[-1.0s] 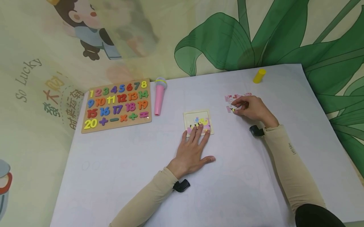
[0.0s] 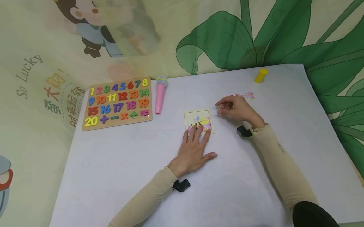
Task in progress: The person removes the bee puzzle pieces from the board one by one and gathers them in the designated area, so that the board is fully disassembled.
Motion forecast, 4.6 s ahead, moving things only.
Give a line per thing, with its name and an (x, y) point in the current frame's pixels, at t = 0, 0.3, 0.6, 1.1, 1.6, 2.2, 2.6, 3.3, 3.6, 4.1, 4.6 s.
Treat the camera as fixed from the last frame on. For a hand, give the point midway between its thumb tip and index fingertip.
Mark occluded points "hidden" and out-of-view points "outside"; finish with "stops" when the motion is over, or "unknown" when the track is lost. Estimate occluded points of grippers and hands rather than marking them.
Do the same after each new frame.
left hand: (212, 142) (212, 140) (211, 139) (210, 138) (210, 138) (210, 135) stops
right hand: (218, 109) (205, 111) (199, 115) (199, 117) stops

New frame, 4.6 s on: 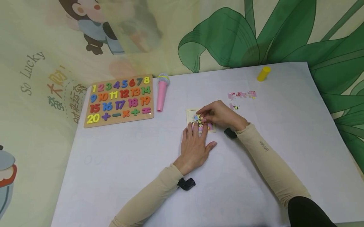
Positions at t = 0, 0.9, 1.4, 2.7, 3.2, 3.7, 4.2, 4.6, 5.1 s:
puzzle piece with blue bee wing: (197, 119) (227, 106) (245, 104) stops
left hand: (211, 133) (209, 132) (205, 129) (210, 133) (213, 137) stops
right hand: (199, 118) (230, 105) (248, 102) (248, 104) (222, 111) (210, 118) stops

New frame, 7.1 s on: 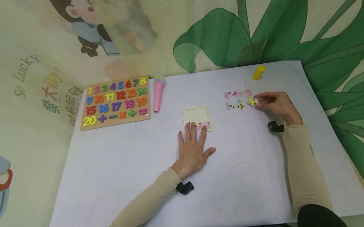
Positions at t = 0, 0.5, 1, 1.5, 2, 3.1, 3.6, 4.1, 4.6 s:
right hand: (255, 100) (253, 102) (252, 102) (253, 101) (253, 102) (235, 97) (199, 113) (190, 122) (189, 124)

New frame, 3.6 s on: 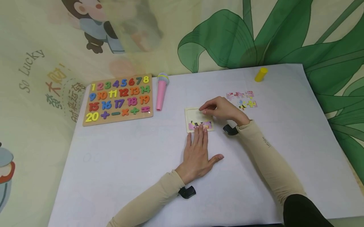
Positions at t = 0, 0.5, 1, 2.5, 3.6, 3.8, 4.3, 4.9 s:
pink corner puzzle piece with striped tab: (192, 126) (192, 126) (192, 126) (200, 116) (232, 111) (235, 113) (235, 116) (235, 116)
right hand: (202, 112) (192, 122) (191, 123) (197, 112) (232, 111) (234, 113) (237, 117) (236, 117)

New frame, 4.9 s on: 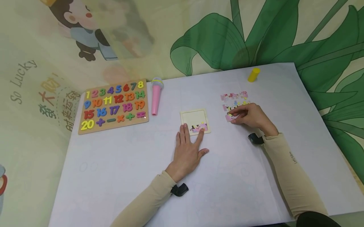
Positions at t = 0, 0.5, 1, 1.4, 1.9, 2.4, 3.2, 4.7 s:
pink edge puzzle piece with bee belly: (195, 128) (195, 128) (195, 128) (195, 128) (195, 129) (195, 129) (194, 129) (212, 118)
right hand: (231, 118) (231, 118) (230, 118) (217, 116) (198, 124) (196, 127) (195, 128) (213, 118)

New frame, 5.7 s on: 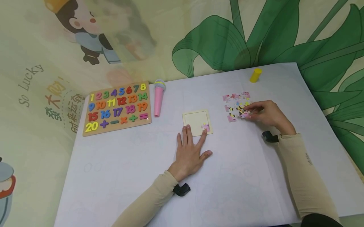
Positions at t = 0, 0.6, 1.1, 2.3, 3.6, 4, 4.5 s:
pink corner puzzle piece: (206, 127) (206, 127) (206, 127) (206, 128) (205, 128) (206, 125) (218, 121)
right hand: (246, 113) (245, 116) (245, 115) (207, 124) (203, 128) (205, 126) (217, 122)

